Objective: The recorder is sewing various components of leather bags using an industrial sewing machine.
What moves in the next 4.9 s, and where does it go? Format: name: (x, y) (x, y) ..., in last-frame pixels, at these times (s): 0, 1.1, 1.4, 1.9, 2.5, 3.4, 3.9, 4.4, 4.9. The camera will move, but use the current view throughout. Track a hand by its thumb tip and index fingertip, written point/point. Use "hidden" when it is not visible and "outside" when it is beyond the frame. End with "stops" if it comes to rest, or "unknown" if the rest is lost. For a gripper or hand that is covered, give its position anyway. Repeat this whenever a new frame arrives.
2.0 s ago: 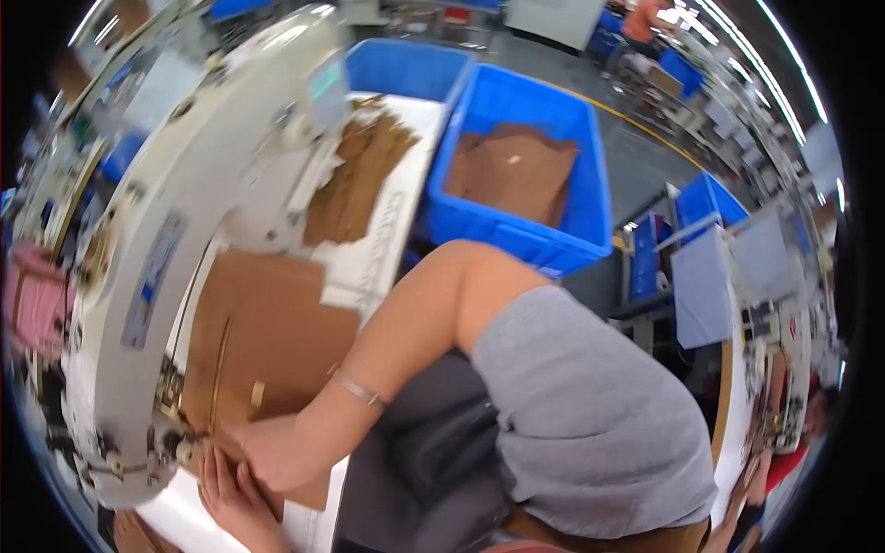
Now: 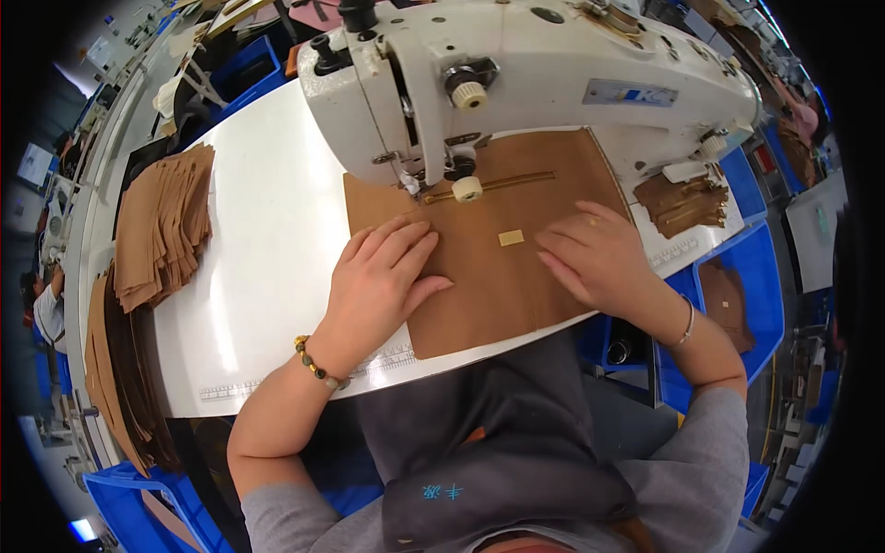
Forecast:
brown bag panel with sewn-in zipper: (491, 242) (496, 250) (493, 247) (491, 243) (492, 238) (491, 241) (509, 217) (508, 216) (500, 210)
left hand: (441, 285)/(429, 237) (448, 285)/(420, 222) (447, 281)/(419, 219) (448, 277)/(418, 217) (445, 275)/(417, 216) (432, 260)/(409, 222) (417, 246)/(414, 225) (473, 321)/(459, 255) (450, 292)/(454, 258)
right hand: (546, 262)/(543, 241) (452, 255)/(451, 219) (452, 251)/(452, 215) (449, 243)/(451, 210) (474, 158)/(480, 155) (475, 198)/(514, 197) (350, 296)/(398, 149) (399, 269)/(391, 214) (437, 332)/(404, 247)

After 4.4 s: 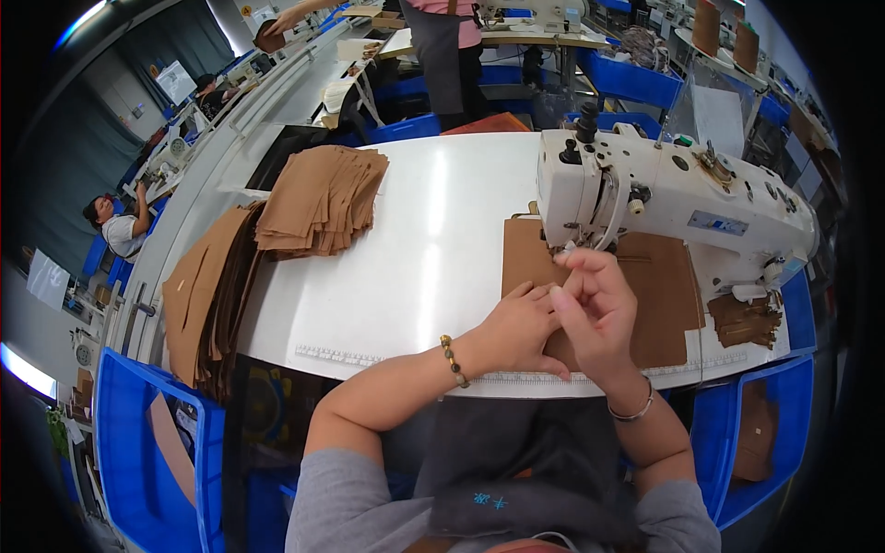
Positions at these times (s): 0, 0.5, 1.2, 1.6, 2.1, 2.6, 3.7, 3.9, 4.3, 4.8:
brown bag panel with sewn-in zipper: (615, 297) (610, 291) (576, 341) (571, 393) (584, 373) (584, 382) (581, 382) (581, 382) (575, 383) (571, 383)
red thread snips on a cord: hidden hidden hidden hidden hidden hidden (599, 454) (567, 366) (617, 279) (577, 324)
left hand: (566, 371)/(571, 317) (554, 345)/(564, 320) (535, 387)/(556, 354) (522, 447)/(547, 412) (531, 432)/(540, 387) (538, 344)/(531, 295) (535, 343)/(525, 298) (536, 344)/(524, 298) (537, 343)/(526, 300) (535, 355)/(524, 314)
right hand: (552, 299)/(561, 261) (568, 345)/(564, 284) (603, 314)/(599, 272) (692, 317)/(686, 306) (697, 348)/(696, 328) (716, 355)/(718, 340) (821, 289)/(812, 292) (776, 208)/(778, 203) (628, 317)/(619, 305) (589, 323)/(596, 314)

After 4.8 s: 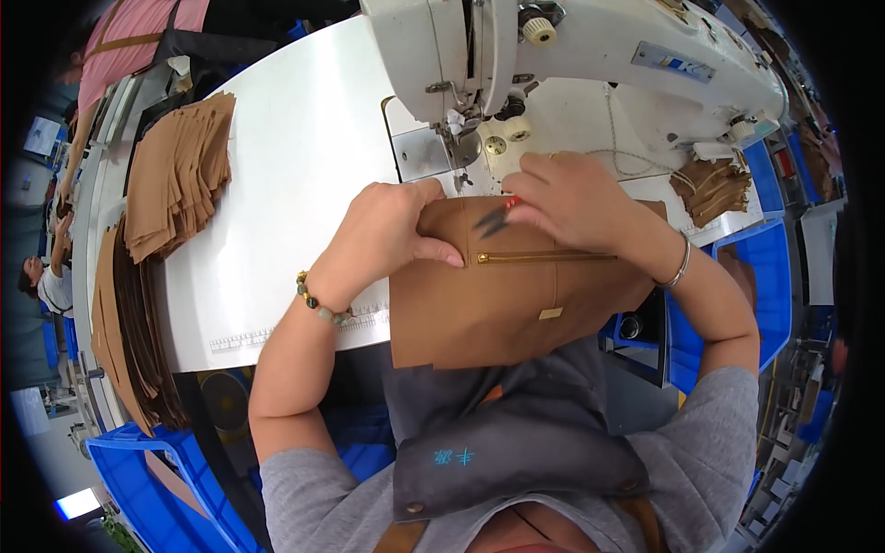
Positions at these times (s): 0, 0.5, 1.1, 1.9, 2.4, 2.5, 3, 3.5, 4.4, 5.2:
brown bag panel with sewn-in zipper: (514, 283) (515, 283) (516, 291) (687, 194) (754, 295) (741, 283) stops
red thread snips on a cord: (501, 214) (484, 214) (481, 189) (579, 168) (633, 159) stops
brown zipper with gold teeth: hidden hidden hidden hidden hidden hidden hidden hidden (585, 234) (492, 261)
left hand: (458, 264)/(430, 217) (458, 270)/(428, 216) (453, 269)/(436, 238) (420, 219)/(427, 198) (420, 214)/(422, 193) (420, 214)/(421, 193) (422, 222)/(425, 198) (435, 227)/(442, 204) (451, 207)/(444, 180) (410, 157)/(411, 129)
right hand: (516, 209)/(523, 195) (499, 225)/(513, 200) (500, 196)/(510, 176) (732, 276)/(735, 263) (756, 314)/(755, 324) (764, 284)/(766, 286) (709, 175)/(698, 160) (712, 180)/(705, 168) (585, 237)/(579, 227) (501, 230)/(492, 222)

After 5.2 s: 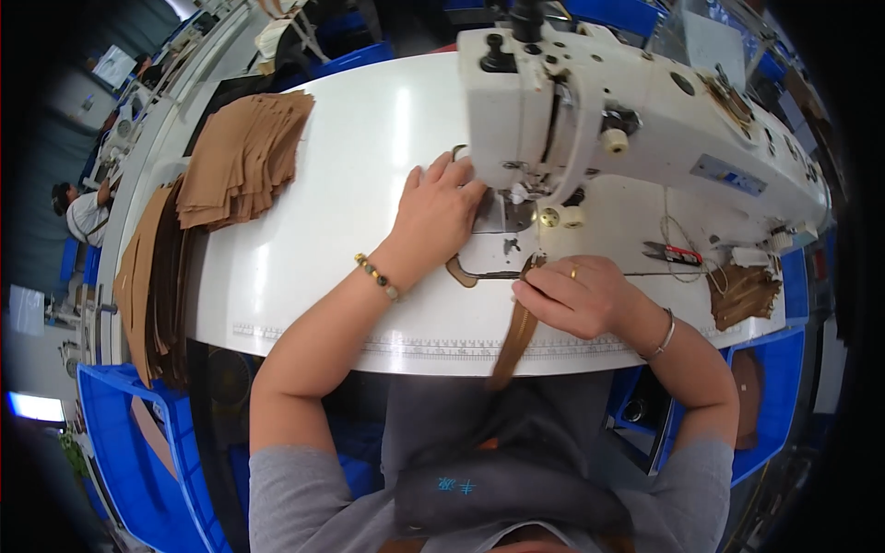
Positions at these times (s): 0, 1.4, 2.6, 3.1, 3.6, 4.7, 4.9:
brown zipper with gold teeth: (520, 325) (529, 339) (559, 313) (555, 307) (556, 303) (563, 340) (533, 299)
small brown rectangular lining piece: hidden (467, 309) (530, 314) (534, 310) (534, 301) (541, 286) (544, 289)
left hand: (468, 206)/(475, 179) (435, 329)/(435, 303) (485, 281)/(504, 230) (500, 279)/(502, 224) (489, 314)/(508, 275) (506, 294)/(508, 237) (501, 293)/(505, 240)
right hand: (535, 298)/(529, 289) (538, 303)/(523, 289) (533, 256)/(529, 239) (537, 244)/(523, 226) (535, 255)/(517, 238) (584, 327)/(569, 300) (541, 307)/(534, 290)

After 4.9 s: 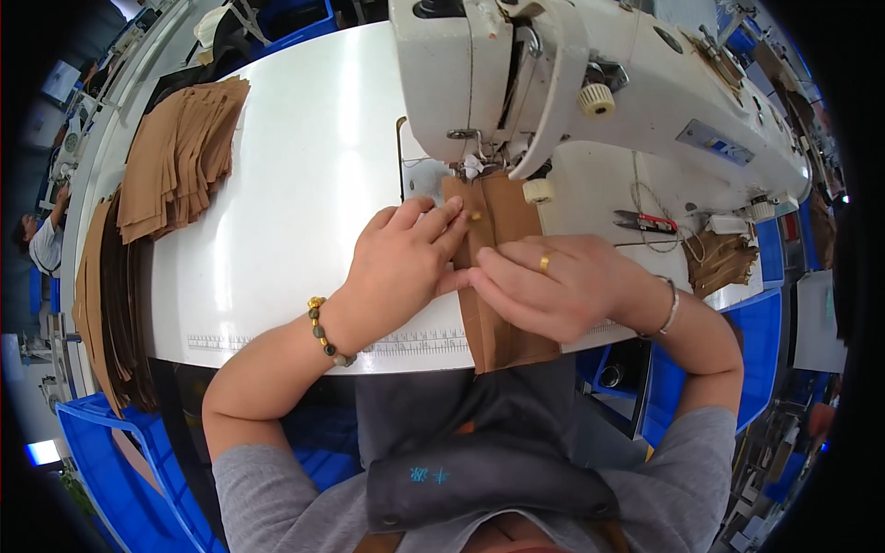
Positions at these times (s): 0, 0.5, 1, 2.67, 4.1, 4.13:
brown zipper with gold teeth: (498, 283) (489, 291) (485, 291) (487, 285) (478, 263) (478, 263)
small brown rectangular lining piece: (509, 270) (514, 274) (520, 284) (521, 287) (518, 258) (518, 258)
left hand: (461, 275)/(462, 217) (458, 283)/(464, 213) (449, 286)/(459, 219) (458, 274)/(467, 198) (463, 329)/(484, 284) (463, 329)/(484, 285)
right hand: (507, 290)/(498, 274) (489, 281)/(486, 268) (489, 256)/(478, 234) (492, 265)/(474, 218) (502, 363)/(489, 353) (502, 363)/(489, 354)

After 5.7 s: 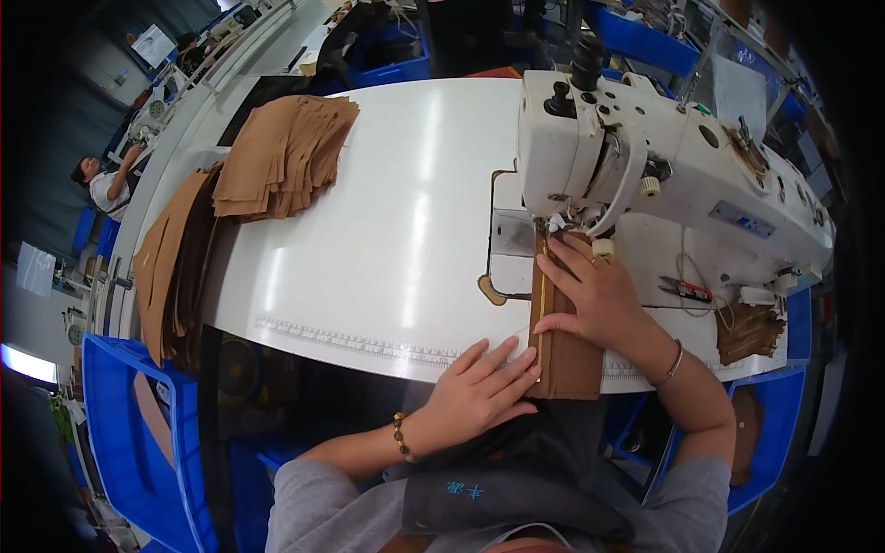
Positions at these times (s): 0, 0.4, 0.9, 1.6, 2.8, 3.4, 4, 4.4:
brown zipper with gold teeth: (543, 311) (544, 309) (548, 311) (545, 311) hidden hidden (540, 289) (540, 293)
brown bag panel with open zipper slot: (166, 256) (166, 256) (160, 242) (352, 291) (513, 365) (514, 366) (505, 326) (507, 325)
left hand: (522, 406)/(537, 365) (229, 277)/(217, 263) (154, 264)/(153, 268) (372, 329)/(385, 263) (522, 288)/(539, 250) (522, 289)/(537, 250) (511, 226)/(506, 205) (518, 284)/(528, 244)

